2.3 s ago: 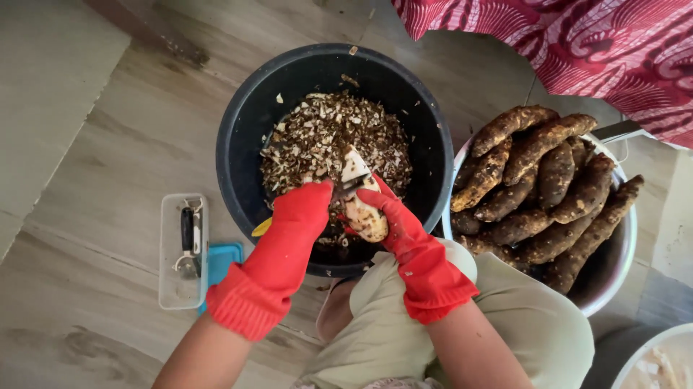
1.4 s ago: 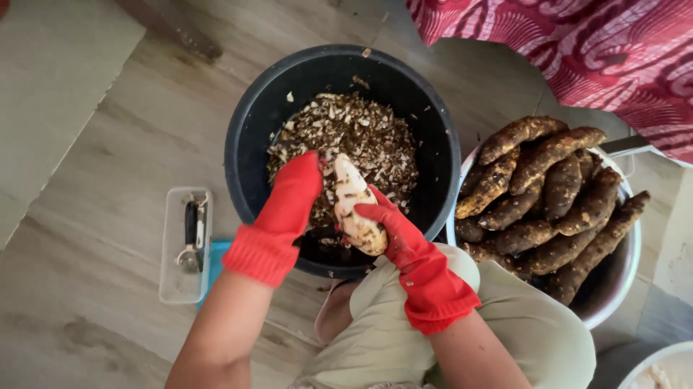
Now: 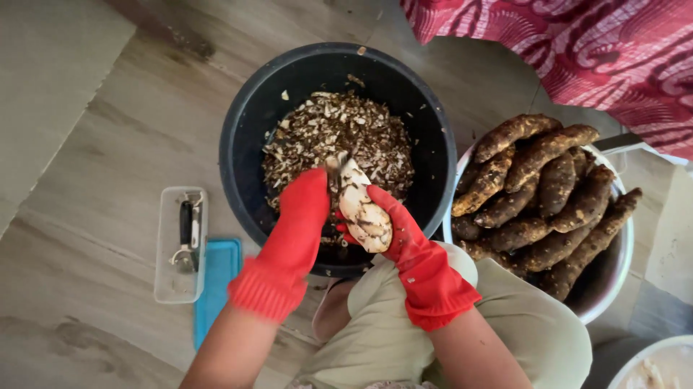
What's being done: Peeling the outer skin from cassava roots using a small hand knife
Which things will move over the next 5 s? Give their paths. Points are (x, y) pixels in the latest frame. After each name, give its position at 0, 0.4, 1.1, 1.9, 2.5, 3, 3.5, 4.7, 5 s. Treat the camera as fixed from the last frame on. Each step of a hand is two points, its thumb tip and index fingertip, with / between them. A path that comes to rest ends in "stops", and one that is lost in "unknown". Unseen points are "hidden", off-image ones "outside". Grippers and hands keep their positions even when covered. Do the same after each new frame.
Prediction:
peeled white cassava root: (363, 207) (368, 202) (367, 195) (356, 207) (365, 202) (368, 202) (370, 202) (374, 186) (368, 192)
small yellow-handled knife: (334, 179) (338, 188) (340, 205) (328, 175) (332, 178) (327, 175) (333, 169) (344, 209) (348, 221)
left hand: (325, 199)/(319, 172) (331, 199)/(335, 185) (335, 209)/(335, 189) (321, 193)/(321, 178) (325, 187)/(322, 176) (315, 191)/(314, 189) (322, 180)/(327, 161) (352, 224)/(338, 222) (352, 235)/(343, 206)
right hand: (369, 192)/(357, 196) (379, 180)/(358, 198) (390, 172)/(349, 186) (367, 189)/(344, 197) (387, 179)/(345, 204) (388, 180)/(345, 204) (387, 177)/(349, 209) (390, 176)/(365, 176) (380, 184)/(366, 168)

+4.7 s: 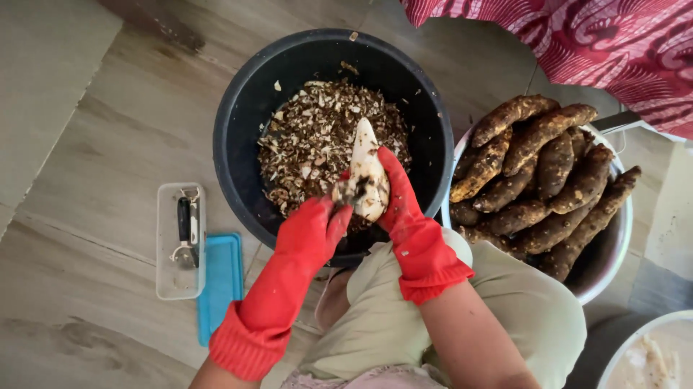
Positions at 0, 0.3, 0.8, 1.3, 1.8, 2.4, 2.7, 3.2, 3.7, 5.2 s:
peeled white cassava root: (368, 173) (363, 180) (368, 180) (367, 173) (367, 183) (361, 186) (362, 187) (362, 186) (365, 193) (366, 179)
small yellow-handled knife: (340, 198) (344, 210) (339, 192) (336, 186) (342, 185) (337, 176) (338, 193) (324, 184) (328, 176) (338, 212)
left hand: (348, 213)/(334, 211) (348, 223)/(338, 195) (358, 197)/(351, 191) (356, 196)/(344, 193) (357, 197)/(341, 188) (349, 184)/(334, 187) (345, 206)/(332, 198) (338, 173)/(340, 178) (319, 186)/(331, 197) (346, 226)/(331, 223)
right hand: (385, 162)/(359, 164) (375, 171)/(360, 155) (392, 165)/(373, 161) (398, 162)/(376, 168) (353, 161)/(354, 151) (362, 157)/(349, 168) (365, 159)/(350, 174) (367, 158)/(344, 168) (378, 157)/(342, 188) (382, 160)/(363, 152)

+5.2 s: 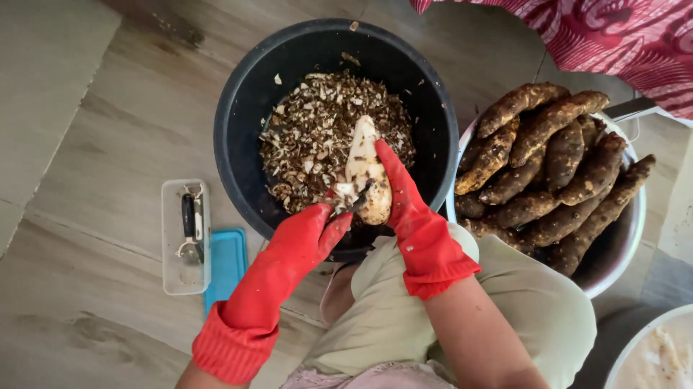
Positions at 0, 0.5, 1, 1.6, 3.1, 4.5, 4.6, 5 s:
peeled white cassava root: (368, 173) (369, 172) (366, 177) (365, 180) (361, 183) (362, 187) stops
small yellow-handled knife: (340, 207) (343, 201) (339, 186) (332, 193) (337, 205) (339, 196) (342, 187) (336, 188)
left hand: (348, 221)/(333, 218) (357, 212)/(339, 210) (352, 200)/(335, 208) (347, 199)/(342, 193) (342, 218)/(334, 191) (338, 210)/(336, 185) (350, 203)/(334, 180) (344, 192)/(340, 196)
right hand: (384, 153)/(365, 146) (379, 163)/(362, 148) (375, 144)/(349, 157) (371, 154)/(355, 154) (364, 193)/(363, 156) (362, 154)/(349, 161) (365, 154)/(353, 165) (367, 149)/(359, 160)

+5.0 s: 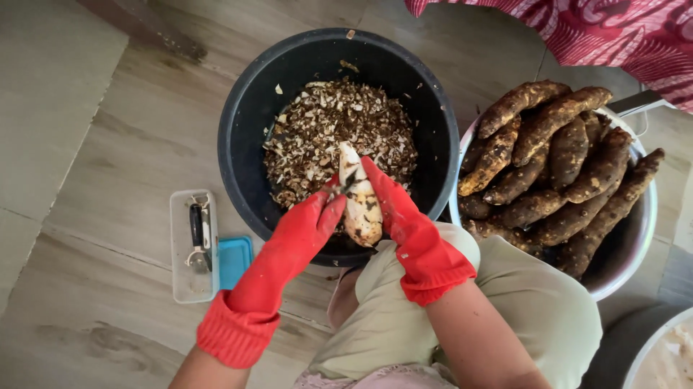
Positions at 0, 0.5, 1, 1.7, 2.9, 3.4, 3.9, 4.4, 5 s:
peeled white cassava root: (360, 196) (360, 195) (356, 206) (357, 190) (372, 185) (372, 177) (365, 187) (367, 184) (365, 179)
small yellow-handled knife: (336, 193) (344, 187) (329, 172) (332, 179) (340, 183) (354, 205) (332, 184) (348, 216) (347, 209)
left hand: (343, 197)/(341, 201) (353, 200)/(339, 188) (340, 179)/(329, 181) (343, 176)/(340, 192) (350, 186)/(354, 187) (370, 206)/(361, 187) (339, 190)/(338, 196) (356, 228)/(348, 194) (360, 218)/(347, 190)
right hand: (363, 154)/(357, 165) (345, 173)/(347, 167) (340, 160)/(345, 164) (364, 154)/(339, 168) (380, 182)/(376, 151) (374, 154)/(349, 158) (363, 155)/(349, 169) (391, 154)/(368, 166) (381, 149)/(374, 155)

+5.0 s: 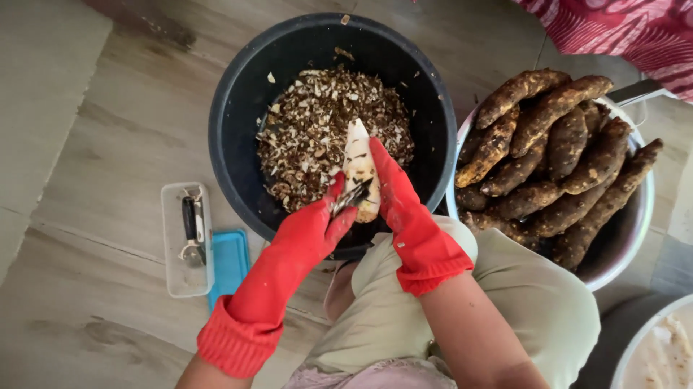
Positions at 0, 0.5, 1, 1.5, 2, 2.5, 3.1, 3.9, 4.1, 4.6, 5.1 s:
small yellow-handled knife: (342, 202) (337, 184) (349, 198) (335, 188) (332, 205) (332, 189) (326, 180) (332, 210) (330, 198) (316, 213) (333, 208)
left hand: (356, 212)/(342, 183) (338, 186)/(331, 182) (369, 208)/(352, 182) (349, 193)/(340, 163) (340, 215)/(345, 177) (344, 191)/(347, 176) (342, 175)/(341, 171) (341, 215)/(337, 182) (337, 198)/(334, 182) (320, 227)/(332, 204) (341, 215)/(334, 183)
right hand: (377, 140)/(370, 146) (366, 137)/(361, 141) (376, 152)/(356, 148) (374, 140)/(344, 158) (369, 182)/(366, 149) (367, 147)/(345, 158) (373, 141)/(350, 148) (373, 142)/(344, 151) (372, 140)/(341, 151) (367, 147)/(340, 154) (370, 145)/(346, 147)

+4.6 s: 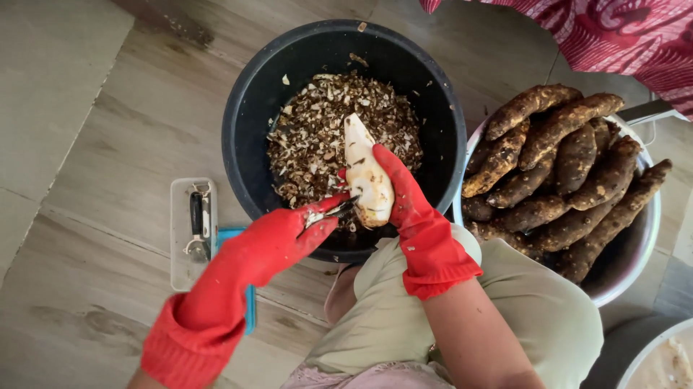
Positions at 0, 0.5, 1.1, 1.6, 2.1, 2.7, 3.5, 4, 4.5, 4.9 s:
small yellow-handled knife: (327, 213) (342, 210) (325, 199) (343, 185) (326, 193) (331, 176) (332, 173) (327, 147) (345, 223) (350, 221)
left hand: (331, 227)/(343, 206) (350, 217)/(344, 185) (339, 197)/(348, 215) (350, 192)/(347, 178) (337, 200)/(344, 183) (338, 181)/(345, 204) (351, 177)/(343, 168) (335, 147)/(330, 134) (356, 233)/(353, 184) (364, 228)/(364, 187)
right hand: (380, 152)/(353, 156) (383, 150)/(358, 151) (396, 145)/(360, 151) (390, 151)/(363, 157) (386, 189)/(392, 153) (385, 144)/(346, 159) (378, 163)/(361, 153) (374, 164)/(356, 161) (375, 152)/(356, 157) (371, 152)/(354, 166)

